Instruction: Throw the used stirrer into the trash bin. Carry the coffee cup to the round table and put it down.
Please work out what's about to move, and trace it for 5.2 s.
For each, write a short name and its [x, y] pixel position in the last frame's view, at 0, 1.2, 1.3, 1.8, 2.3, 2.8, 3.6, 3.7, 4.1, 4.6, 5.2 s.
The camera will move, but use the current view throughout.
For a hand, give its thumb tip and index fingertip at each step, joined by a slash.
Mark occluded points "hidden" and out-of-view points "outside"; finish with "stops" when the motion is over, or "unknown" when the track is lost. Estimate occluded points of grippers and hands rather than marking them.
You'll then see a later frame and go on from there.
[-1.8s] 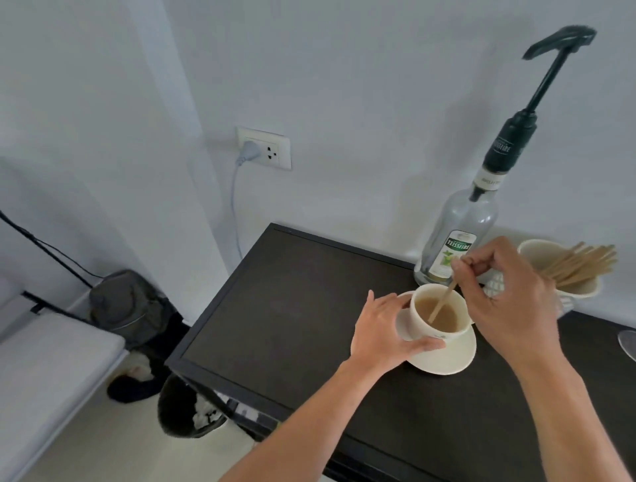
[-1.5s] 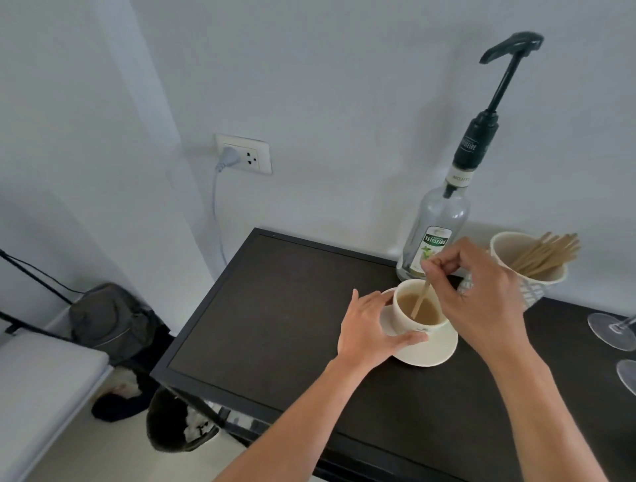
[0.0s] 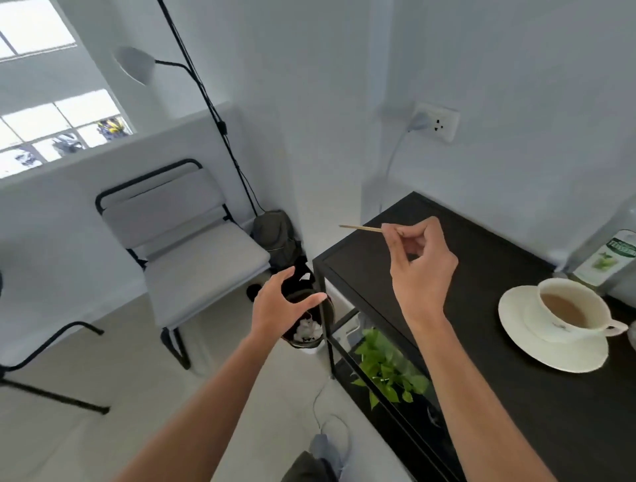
wooden stirrer: [364, 229] hidden hidden hidden hidden [275, 356] hidden hidden hidden hidden hidden
black-lined trash bin: [306, 324] [306, 324] [306, 324] [304, 315] [292, 345] stops
left hand: [324, 292]/[295, 267] [272, 326]/[266, 334] [277, 329]/[272, 337] [286, 341]/[284, 340] [272, 373]/[270, 372] [264, 361]/[257, 367] [228, 205]/[223, 218] [230, 185]/[226, 197] [293, 110]/[287, 117] [500, 222]/[478, 175] [524, 339]/[529, 264]
right hand: [387, 227]/[400, 233] [290, 310]/[294, 311] [293, 315]/[297, 317] [298, 328]/[301, 329] [285, 352]/[287, 351] [279, 355]/[284, 359] [245, 201]/[254, 213] [249, 177]/[258, 189] [330, 106]/[340, 129] [609, 191]/[603, 208] [579, 346]/outside

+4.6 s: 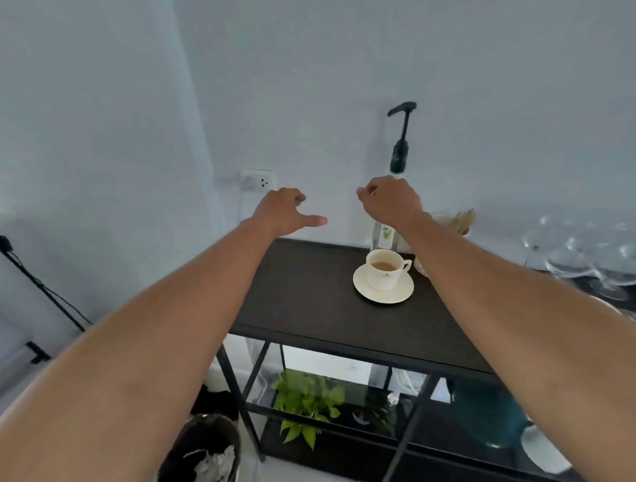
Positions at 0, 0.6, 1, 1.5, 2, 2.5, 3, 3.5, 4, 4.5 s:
white coffee cup: [385, 269] [385, 269] [385, 269] [382, 269] [366, 267] [259, 272] outside hidden hidden hidden
white saucer: [384, 284] [384, 284] [384, 284] [381, 283] [366, 283] [268, 290] outside hidden hidden hidden
left hand: [327, 220]/[303, 200] [374, 291]/[354, 250] [381, 301]/[362, 254] [382, 297]/[356, 249] [370, 300]/[351, 254] [278, 310]/[235, 270] outside unknown
right hand: [363, 188]/[366, 198] [397, 279]/[422, 265] [383, 299]/[414, 258] [383, 300]/[413, 254] [374, 301]/[384, 252] [284, 310]/[275, 243] outside unknown

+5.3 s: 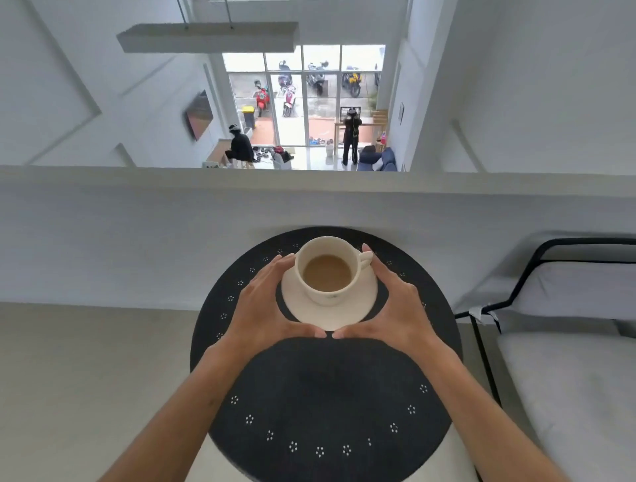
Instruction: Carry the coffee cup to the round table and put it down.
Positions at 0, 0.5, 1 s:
white coffee cup: [327, 270] [328, 285] [324, 304]
white saucer: [329, 292] [328, 295] [325, 312]
left hand: [331, 333]/[305, 257] [328, 329]/[310, 262] [323, 342]/[309, 283]
right hand: [332, 335]/[359, 244] [330, 330]/[363, 258] [325, 342]/[352, 283]

